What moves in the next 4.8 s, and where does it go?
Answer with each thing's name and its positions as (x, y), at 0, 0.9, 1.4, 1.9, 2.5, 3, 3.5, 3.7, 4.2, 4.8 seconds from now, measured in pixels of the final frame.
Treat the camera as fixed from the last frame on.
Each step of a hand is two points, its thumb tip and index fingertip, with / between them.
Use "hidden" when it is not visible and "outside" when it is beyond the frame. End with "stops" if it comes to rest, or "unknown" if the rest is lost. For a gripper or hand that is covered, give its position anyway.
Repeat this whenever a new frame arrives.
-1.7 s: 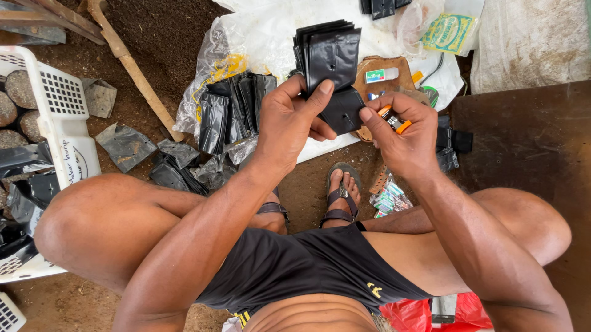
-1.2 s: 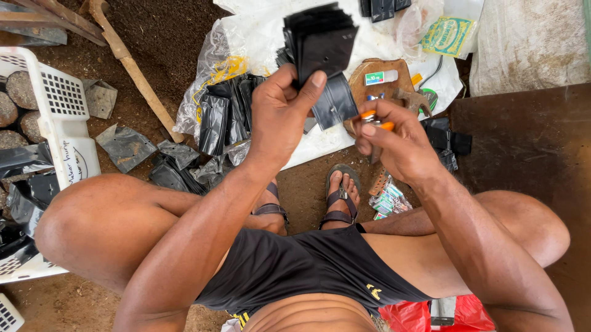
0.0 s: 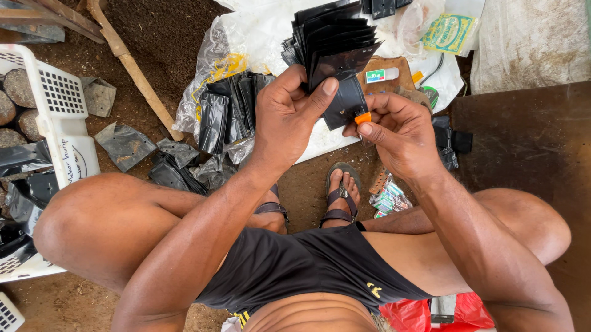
stack of black plastic bags: (334, 57) (331, 72) (335, 71) (303, 44) (320, 50) (327, 54) (338, 67) (332, 69) (332, 73) (323, 61)
small orange metal stapler: (363, 117) (390, 120) (403, 114) (360, 118) (362, 123) (364, 120) (416, 113) (397, 119) (396, 119) (388, 124)
left hand: (331, 85)/(326, 94) (324, 85)/(333, 93) (332, 85)/(328, 98) (298, 58)/(305, 66) (314, 71)/(320, 73) (321, 75)/(326, 80) (342, 107)/(335, 95) (326, 87)/(332, 93) (328, 87)/(328, 100) (321, 77)/(324, 84)
right hand: (362, 129)/(360, 104) (353, 119)/(366, 118) (374, 108)/(374, 117) (359, 137)/(351, 95) (359, 135)/(354, 104) (359, 131)/(357, 109) (388, 115)/(391, 88) (359, 129)/(374, 108) (367, 112)/(374, 112) (361, 128)/(360, 119)

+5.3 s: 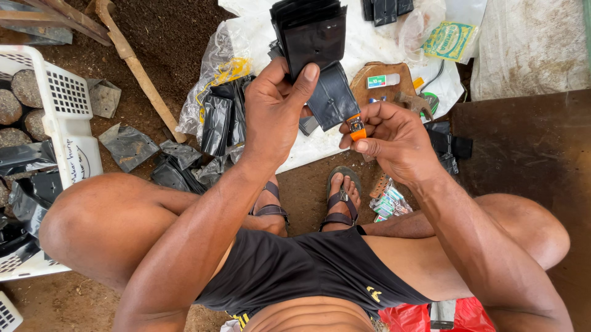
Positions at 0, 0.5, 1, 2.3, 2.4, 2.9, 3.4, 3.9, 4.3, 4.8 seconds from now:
stack of black plastic bags: (316, 53) (328, 56) (332, 58) (336, 73) (330, 67) (321, 53) (335, 58) (338, 63) (339, 75) (333, 77)
small orange metal stapler: (356, 127) (361, 126) (362, 125) (402, 118) (392, 124) (356, 126) (363, 122) (366, 128) (408, 120) (392, 123)
left hand: (312, 72)/(317, 73) (323, 81)/(324, 86) (327, 86)/(330, 89) (335, 91)/(328, 103) (329, 84)/(327, 96) (319, 76)/(320, 82) (332, 87)/(328, 95) (335, 92)/(331, 99) (341, 107)/(340, 97) (332, 90)/(330, 105)
right hand: (356, 144)/(353, 116) (360, 138)/(356, 109) (359, 134)/(357, 112) (376, 114)/(376, 121) (367, 121)/(365, 120) (360, 138)/(357, 113) (364, 134)/(359, 107) (371, 140)/(363, 120) (378, 122)/(381, 90) (365, 114)/(373, 118)

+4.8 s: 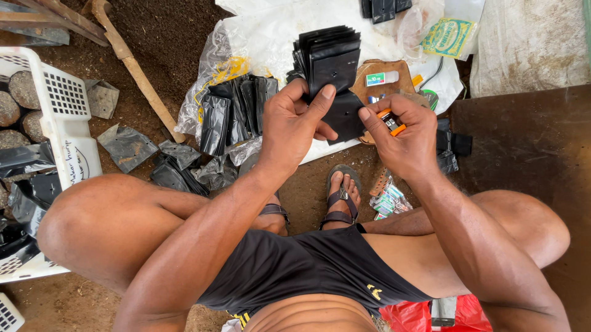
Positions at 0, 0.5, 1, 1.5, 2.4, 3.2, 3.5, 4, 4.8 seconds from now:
stack of black plastic bags: (331, 76) (319, 59) (310, 50) (320, 55) (325, 55) (300, 38) (292, 34) (272, 7) outside
small orange metal stapler: (391, 122) (380, 122) (359, 127) (360, 128) (361, 129) (350, 118) (366, 112) (371, 115) (366, 108)
left hand: (330, 89)/(328, 104) (316, 75)/(320, 83) (308, 67)/(311, 75) (315, 75)/(320, 79) (323, 78)/(324, 84) (286, 37)/(295, 32) (278, 34)/(288, 31) (256, 8)/(268, 4) outside
right hand: (364, 112)/(371, 116) (362, 135)/(356, 111) (362, 135)/(350, 113) (367, 131)/(351, 111) (368, 133)/(351, 113) (344, 124)/(356, 119) (360, 116)/(372, 114) (330, 98)/(340, 90) (359, 100)/(371, 91)

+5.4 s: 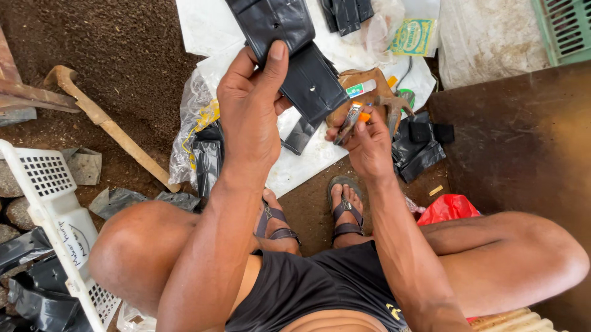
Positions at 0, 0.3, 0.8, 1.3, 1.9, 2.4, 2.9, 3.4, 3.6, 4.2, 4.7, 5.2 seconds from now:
stack of black plastic bags: (290, 50) (300, 51) (306, 57) (320, 70) (335, 79) (347, 81) (353, 83) (347, 81) (351, 80) (339, 81) (341, 73) (341, 75)
small orange metal stapler: (354, 120) (369, 134) (381, 149) (359, 147) (365, 149) (368, 149) (371, 142) (423, 138) (439, 118) (410, 127) (421, 128) (398, 136)
left hand: (277, 52)/(287, 45) (284, 53)/(296, 47) (292, 63)/(303, 54) (312, 78)/(320, 78) (327, 91)/(332, 91) (341, 101)/(338, 111) (345, 107)/(344, 116) (343, 106)/(341, 104) (352, 117)/(351, 103) (337, 97)/(338, 108) (342, 96)/(334, 112) (341, 94)/(330, 112)
right hand: (362, 125)/(353, 114) (374, 137)/(365, 132) (402, 162)/(379, 136) (371, 169)/(356, 141) (373, 164)/(360, 134) (373, 166)/(361, 134) (373, 154)/(367, 138) (393, 134)/(389, 134) (401, 114)/(401, 88) (381, 118)/(382, 124) (386, 131)/(386, 130) (404, 153)/(380, 124)

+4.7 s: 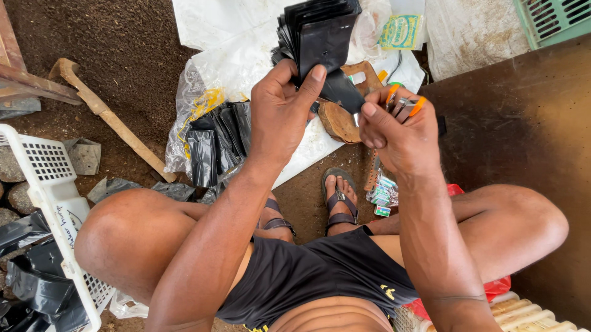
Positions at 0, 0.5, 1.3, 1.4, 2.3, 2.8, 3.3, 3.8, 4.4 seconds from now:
stack of black plastic bags: (320, 51) (320, 50) (336, 56) (336, 56) (337, 59) (325, 64) (316, 54) (322, 55) (332, 59)
small orange metal stapler: (404, 106) (382, 115) (362, 124) (362, 122) (410, 109) (394, 111) (385, 114) (357, 126) (365, 123)
left hand: (322, 72)/(317, 90) (320, 68)/(312, 88) (331, 82)/(328, 92) (330, 82)/(328, 91) (342, 95)/(333, 88) (324, 79)/(324, 92) (313, 70)/(316, 75) (318, 72)/(317, 81) (329, 82)/(329, 88)
right hand: (367, 106)/(368, 106) (385, 125)/(361, 100) (361, 133)/(352, 109) (361, 132)/(353, 108) (379, 109)/(383, 83) (361, 101)/(364, 109) (363, 124)/(359, 99) (362, 134)/(350, 111) (365, 124)/(357, 113)

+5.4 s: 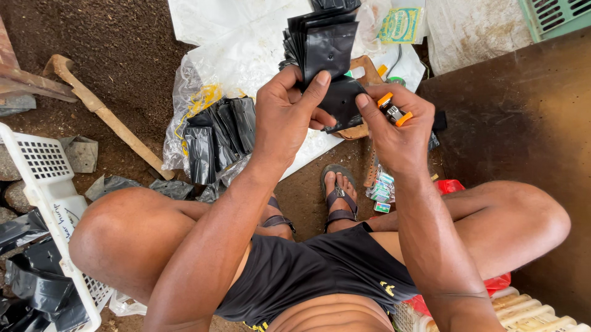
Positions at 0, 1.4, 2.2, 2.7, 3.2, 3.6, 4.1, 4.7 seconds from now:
stack of black plastic bags: (326, 65) (335, 55) (337, 58) (328, 62) (326, 55) (314, 48) (326, 53) (325, 55)
small orange metal stapler: (394, 110) (360, 121) (406, 116) (392, 112) (397, 111) (356, 117) (355, 120) (390, 115)
left hand: (324, 77)/(324, 91) (329, 81)/(324, 89) (341, 92)/(332, 87) (324, 76)/(324, 90) (321, 72)/(319, 87) (309, 66)/(312, 75) (319, 72)/(320, 81) (319, 75)/(321, 82)
right hand: (360, 96)/(361, 97) (360, 131)/(353, 106) (374, 118)/(377, 89) (359, 99)/(361, 107) (364, 104)/(361, 107) (358, 128)/(349, 110) (358, 129)/(348, 107) (356, 108)/(359, 116)

